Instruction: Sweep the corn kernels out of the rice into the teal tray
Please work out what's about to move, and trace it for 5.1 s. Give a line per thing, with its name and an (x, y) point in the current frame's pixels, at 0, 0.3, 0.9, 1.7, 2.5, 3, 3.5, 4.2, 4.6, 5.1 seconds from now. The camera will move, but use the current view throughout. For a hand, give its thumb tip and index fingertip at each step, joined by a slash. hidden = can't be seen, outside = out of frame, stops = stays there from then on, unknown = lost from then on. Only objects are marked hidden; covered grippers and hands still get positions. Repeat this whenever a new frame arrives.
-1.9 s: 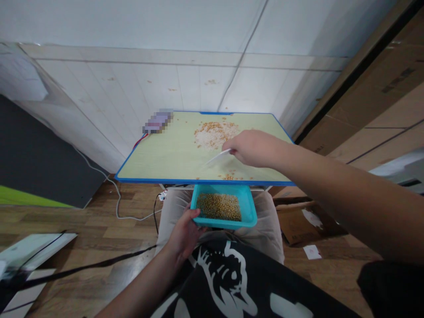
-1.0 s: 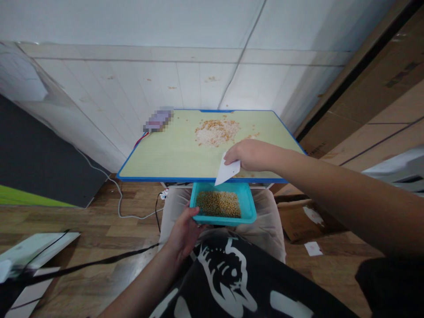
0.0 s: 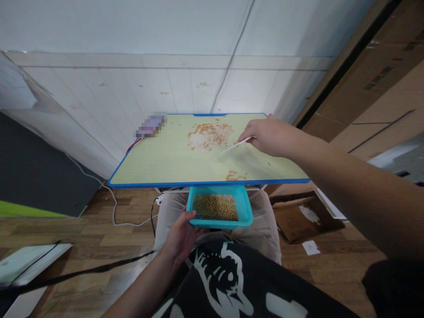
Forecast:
teal plastic tray: (219, 207) (219, 206) (223, 206) (223, 206) (223, 206) (223, 206) stops
white scraper card: (237, 145) (237, 151) (236, 161) (231, 163) (233, 165) (233, 165) (234, 165) (233, 165) (233, 168) (239, 154)
left hand: (198, 210)/(199, 200) (198, 211)/(199, 200) (201, 210)/(201, 202) (201, 211)/(203, 203) (201, 211)/(202, 203) (202, 211)/(202, 202) (207, 208)/(206, 202) stops
right hand: (247, 143)/(237, 145) (248, 153)/(245, 157) (244, 163)/(245, 165) (240, 166)/(240, 167) (239, 166)/(240, 168) (239, 166)/(237, 168) (238, 167)/(236, 164) (234, 167)/(229, 168) (234, 170)/(231, 170) (239, 157)/(237, 156)

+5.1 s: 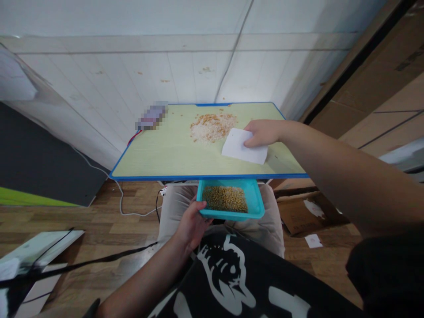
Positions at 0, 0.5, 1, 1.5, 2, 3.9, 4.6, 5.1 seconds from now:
white scraper card: (244, 147) (243, 176) (274, 165) (266, 161) (272, 150) (248, 109) (255, 118) (254, 121)
left hand: (208, 202)/(210, 194) (209, 204)/(209, 196) (201, 213)/(202, 202) (206, 201)/(213, 195) (209, 203)/(214, 193) (203, 201)/(209, 197) (205, 194)/(205, 187) (206, 193)/(206, 190)
right hand: (243, 150)/(242, 149) (248, 178)/(252, 177) (276, 165)/(273, 166) (276, 161)/(267, 161) (276, 158)/(267, 147) (257, 109)/(250, 109) (261, 116)/(253, 115) (261, 120)/(253, 119)

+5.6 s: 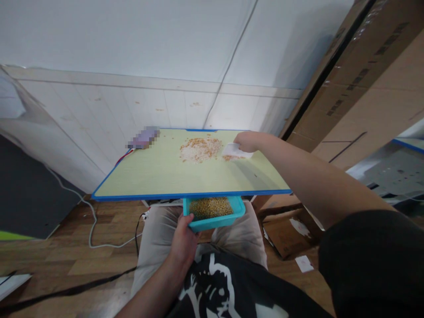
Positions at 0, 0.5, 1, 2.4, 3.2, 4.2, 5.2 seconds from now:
white scraper card: (237, 151) (235, 154) (234, 154) (224, 153) (224, 157) (240, 154) (230, 162)
small cluster of corn kernels: (230, 158) (228, 162) (228, 162) (226, 163) (226, 167) (226, 166) (224, 171)
right hand: (242, 148)/(235, 149) (242, 151)/(235, 153) (241, 152)/(234, 153) (233, 150)/(227, 155) (235, 152)/(230, 158) (241, 153)/(235, 150) (233, 160)/(226, 160)

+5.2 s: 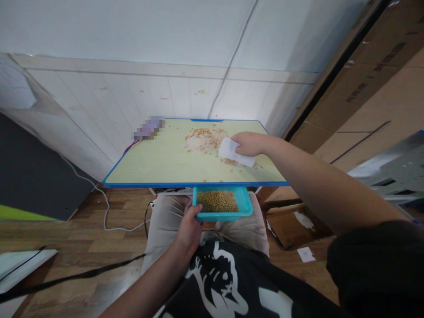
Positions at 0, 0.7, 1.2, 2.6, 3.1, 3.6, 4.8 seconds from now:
white scraper card: (235, 153) (232, 156) (231, 159) (253, 156) (243, 159) (236, 160) (209, 145)
small cluster of corn kernels: (229, 162) (228, 166) (227, 170) (228, 172) stops
right hand: (239, 150)/(231, 151) (237, 155)/(230, 155) (237, 158)/(230, 160) (254, 156)/(245, 151) (246, 157)/(238, 157) (240, 157)/(231, 157) (216, 141)/(212, 145)

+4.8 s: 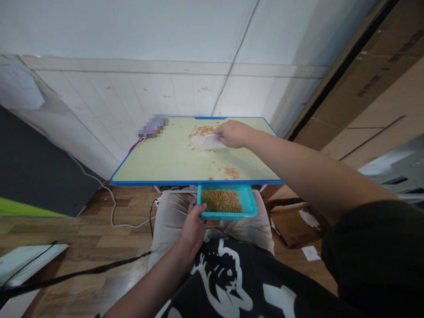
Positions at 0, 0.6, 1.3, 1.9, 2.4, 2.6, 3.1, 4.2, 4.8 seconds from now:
white scraper card: (213, 143) (211, 142) (212, 146) (221, 155) (226, 160) (218, 152) (209, 169) (233, 166) (231, 145)
right hand: (221, 139)/(216, 143) (221, 138)/(216, 141) (222, 142)/(216, 145) (231, 151)/(227, 156) (237, 154)/(234, 159) (229, 147)/(223, 152) (220, 159)/(209, 165) (242, 159)/(231, 164) (241, 142)/(236, 143)

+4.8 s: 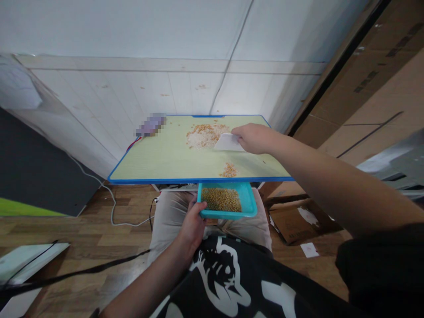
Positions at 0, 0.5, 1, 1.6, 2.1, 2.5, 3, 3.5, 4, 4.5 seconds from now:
white scraper card: (229, 143) (229, 149) (227, 153) (225, 156) (226, 158) (227, 148) (226, 153) stops
right hand: (239, 140)/(234, 141) (236, 152)/(230, 150) (236, 155)/(230, 155) (234, 158)/(229, 159) (234, 159)/(229, 158) (237, 146)/(231, 146) (235, 153)/(230, 151) (232, 153)/(229, 153) (235, 155)/(233, 155) (234, 156)/(234, 155)

